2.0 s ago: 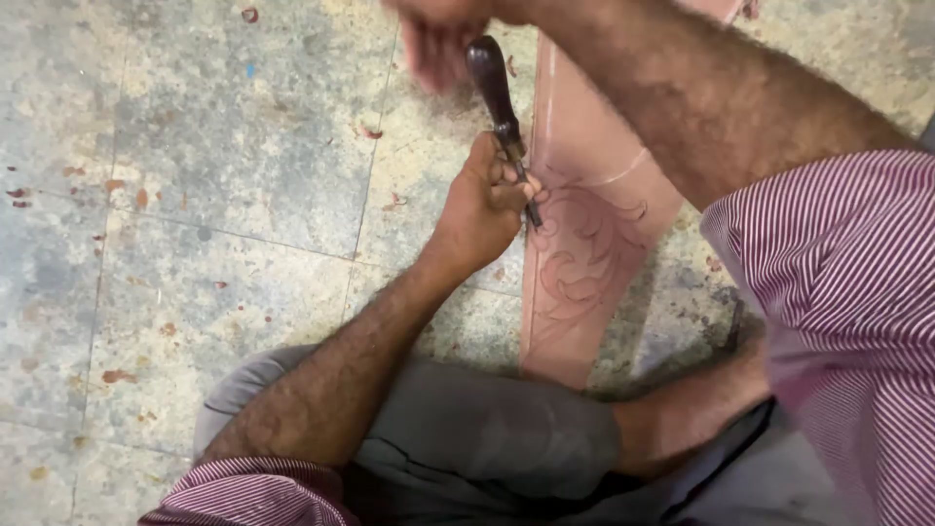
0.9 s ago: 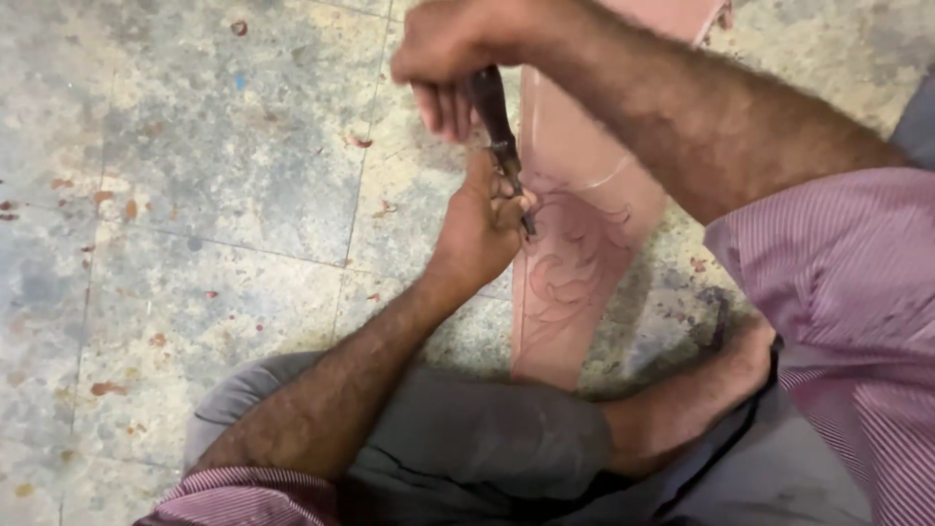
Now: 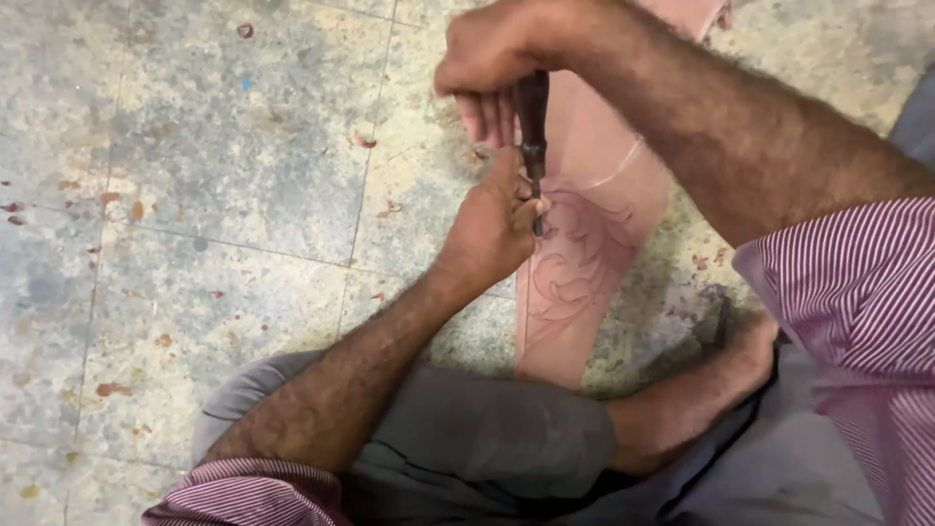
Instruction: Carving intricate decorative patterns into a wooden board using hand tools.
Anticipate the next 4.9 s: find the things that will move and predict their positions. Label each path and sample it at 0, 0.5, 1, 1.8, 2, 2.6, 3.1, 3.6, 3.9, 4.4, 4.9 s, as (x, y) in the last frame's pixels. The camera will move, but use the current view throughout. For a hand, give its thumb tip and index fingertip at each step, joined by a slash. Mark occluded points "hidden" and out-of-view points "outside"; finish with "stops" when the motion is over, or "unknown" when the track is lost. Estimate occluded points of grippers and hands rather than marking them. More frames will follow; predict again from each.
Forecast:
dark-handled carving chisel: (533, 150) (519, 143) (519, 137) (514, 134) (515, 133) (520, 137) (541, 142) (567, 168) (662, 236) (702, 279) (605, 327)
left hand: (544, 200)/(530, 167) (531, 197)/(524, 168) (537, 193)/(529, 158) (527, 189)/(523, 161) (535, 188)/(525, 154) (535, 187)/(521, 164) (538, 199)/(532, 172) (533, 208)/(551, 168) (529, 217)/(528, 124) (572, 374)/(589, 279) (517, 291)/(486, 297)
right hand: (448, 86)/(478, 133) (481, 3)/(473, 43) (444, 14)/(440, 58) (423, 40)/(443, 97) (432, 63)/(458, 116) (435, 56)/(458, 111) (473, 65)/(498, 115) (535, 127)/(567, 154) (693, 229)/(681, 249) (717, 287)/(698, 283) (598, 351)/(593, 336)

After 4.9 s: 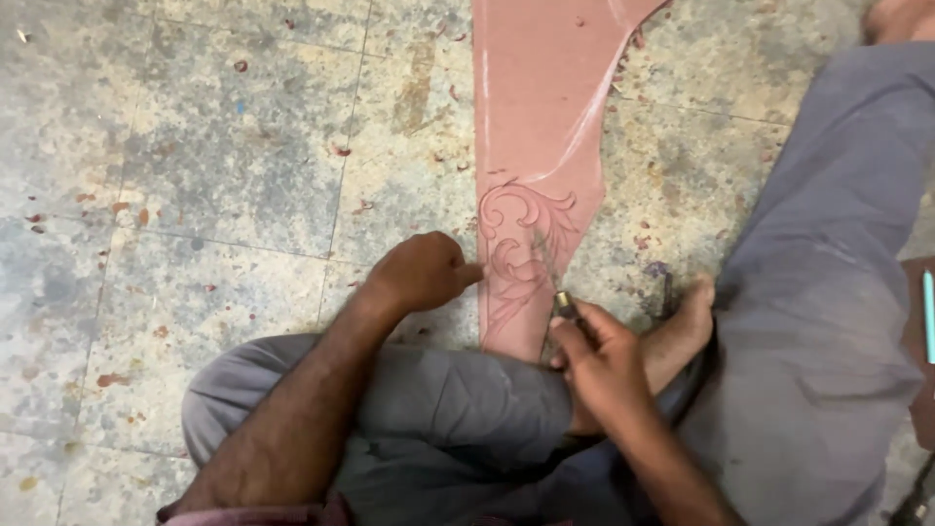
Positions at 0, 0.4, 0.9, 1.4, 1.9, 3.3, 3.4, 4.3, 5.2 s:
dark-handled carving chisel: (564, 302) (521, 288) (522, 283) (522, 280) (523, 281) (521, 276) (522, 276) (450, 135) (445, 136)
left hand: (479, 272)/(452, 281) (521, 267)/(513, 287) (520, 267)/(519, 281) (523, 258)/(521, 277) (519, 257)/(521, 277) (516, 255)/(518, 277) (518, 258)/(520, 279) (476, 182)/(471, 140) (480, 178)/(460, 146)
right hand: (558, 325)/(554, 313) (521, 309)/(522, 274) (524, 302)/(524, 269) (524, 297)/(527, 267) (527, 298)/(527, 266) (524, 294)/(522, 259) (527, 294)/(525, 260) (413, 103)/(412, 75) (348, 89)/(391, 128)

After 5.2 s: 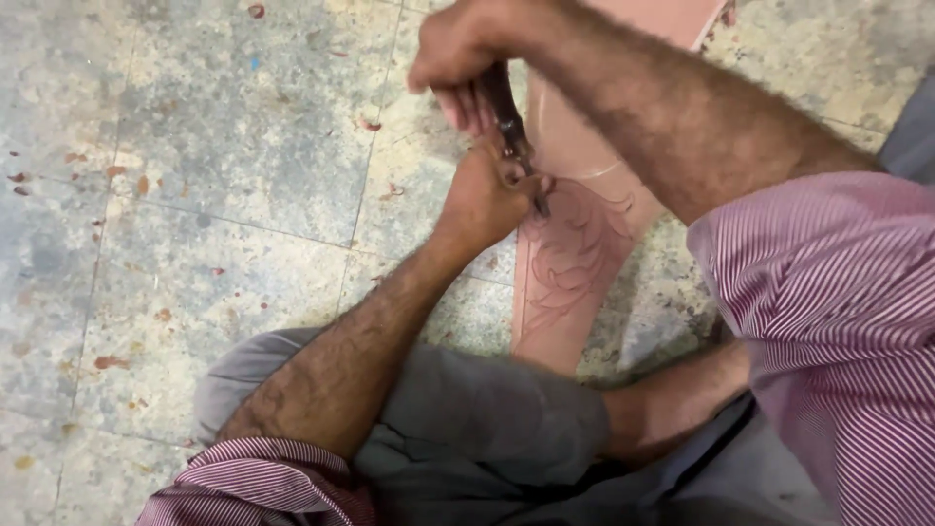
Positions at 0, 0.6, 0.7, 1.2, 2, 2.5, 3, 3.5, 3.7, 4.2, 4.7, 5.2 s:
dark-handled carving chisel: (510, 131) (524, 125) (522, 125) (523, 132) (523, 129) (526, 137) (531, 136) (527, 142) (526, 141) (526, 138) (527, 144) (516, 141)
left hand: (545, 180)/(525, 143) (554, 182)/(525, 147) (550, 179)/(533, 148) (549, 184)/(530, 155) (545, 188)/(539, 151) (546, 191)/(543, 156) (548, 195)/(547, 160) (551, 195)/(539, 168) (550, 191)/(538, 163) (555, 188)/(538, 154) (553, 187)/(530, 157) (545, 177)/(526, 150)
right hand: (405, 71)/(450, 119) (417, 53)/(458, 108) (420, 50)/(455, 100) (447, 65)/(475, 113) (440, 29)/(460, 83) (452, 60)/(475, 110) (446, 49)/(464, 102) (443, 27)/(458, 79) (453, 59)/(472, 107) (425, 45)/(456, 99) (432, 66)/(461, 110) (432, 71)/(457, 103)

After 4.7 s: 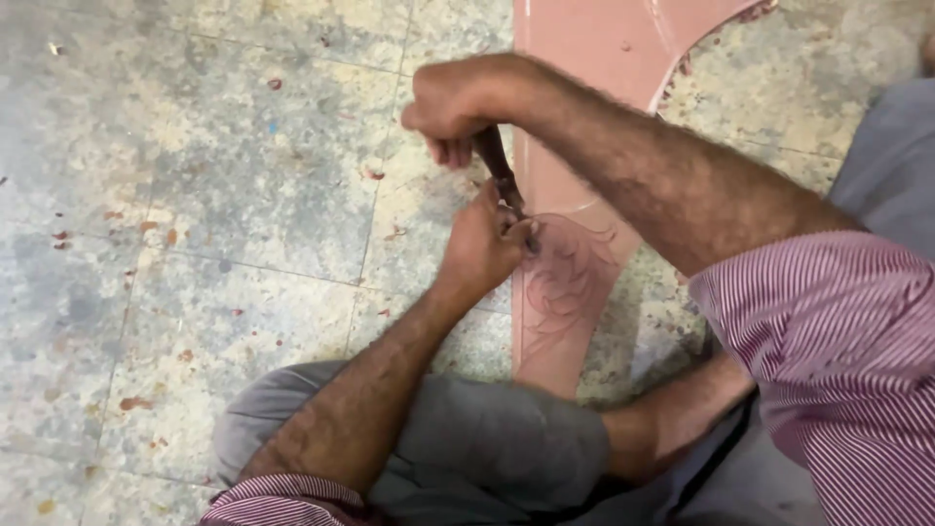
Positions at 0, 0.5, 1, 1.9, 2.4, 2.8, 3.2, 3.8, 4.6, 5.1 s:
dark-handled carving chisel: (505, 184) (495, 181) (510, 191) (451, 189) (366, 177) (399, 172) (445, 185) (436, 189) (451, 193) (457, 198)
left hand: (532, 222)/(510, 195) (525, 212)/(505, 189) (529, 225)/(517, 195) (516, 217)/(487, 201) (424, 188)/(398, 180) (456, 189)/(429, 179) (491, 214)/(470, 201) (480, 214)/(459, 203) (486, 220)/(466, 208) (488, 227)/(473, 206)
right hand: (415, 119)/(443, 156) (415, 123)/(439, 150) (455, 136)/(473, 133) (555, 293)/(551, 291) (542, 298)/(529, 259) (542, 288)/(530, 254) (502, 102)/(496, 107) (295, 159)/(359, 160) (360, 164)/(383, 185) (395, 166)/(411, 182)

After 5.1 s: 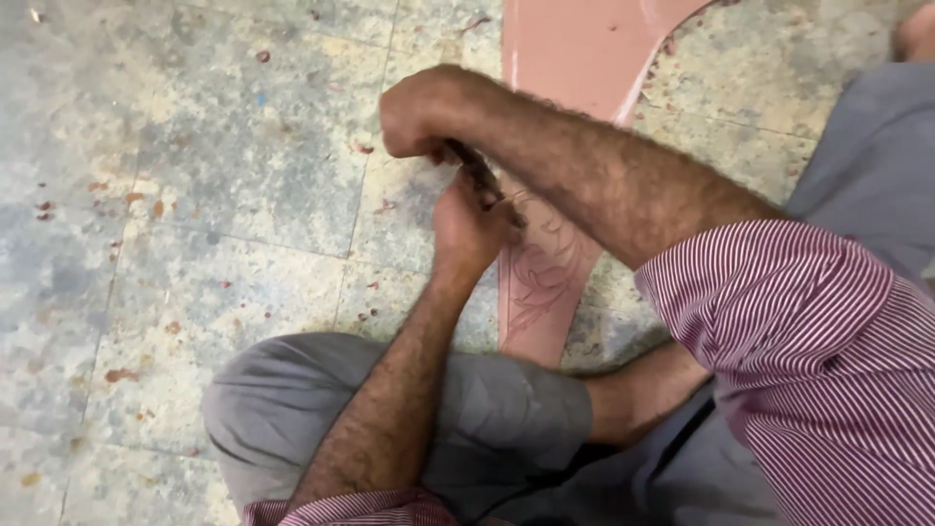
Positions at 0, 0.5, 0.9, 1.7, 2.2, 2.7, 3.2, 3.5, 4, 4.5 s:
dark-handled carving chisel: (479, 174) (496, 174) (620, 192) (632, 271) (665, 259) (635, 242) (568, 268) (567, 258) stops
left hand: (510, 204)/(494, 182) (520, 213)/(507, 190) (517, 222)/(502, 182) (530, 231)/(518, 196) (526, 228)/(512, 191) (570, 256)/(551, 193) (555, 231)/(553, 249) (558, 226)/(556, 242) (551, 226)/(476, 153) (553, 228)/(465, 165)
right hand: (418, 140)/(433, 156) (450, 133)/(449, 135) (648, 160)/(665, 188) (657, 278)/(645, 288) (684, 268)/(660, 271) (637, 246)/(614, 249) (568, 276)/(563, 244) (569, 270)/(562, 241) stops

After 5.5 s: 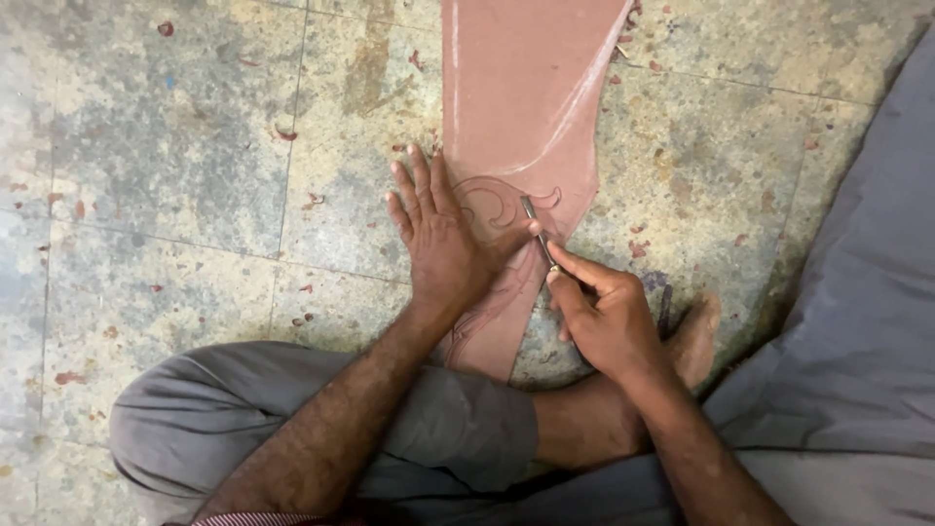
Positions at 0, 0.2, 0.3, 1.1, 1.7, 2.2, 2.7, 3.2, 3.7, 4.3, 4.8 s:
dark-handled carving chisel: (554, 269) (560, 269) (559, 271) (544, 256) (551, 260) (540, 252) (584, 248) (558, 256) (554, 255) (553, 250) (551, 246)
left hand: (540, 231)/(430, 155) (543, 233)/(431, 157) (542, 233)/(431, 156) (527, 222)/(438, 156) (533, 225)/(436, 155) (521, 219)/(440, 158) (465, 165)/(444, 153) (536, 210)/(430, 127) (532, 208)/(433, 130) (530, 205)/(435, 127) (525, 200)/(438, 125)
right hand: (554, 281)/(548, 245) (558, 283)/(552, 248) (558, 283)/(551, 250) (541, 268)/(533, 232) (552, 273)/(542, 239) (543, 262)/(532, 230) (591, 263)/(578, 224) (558, 271)/(548, 233) (554, 264)/(543, 231) (554, 260)/(541, 228) (551, 258)/(538, 224)

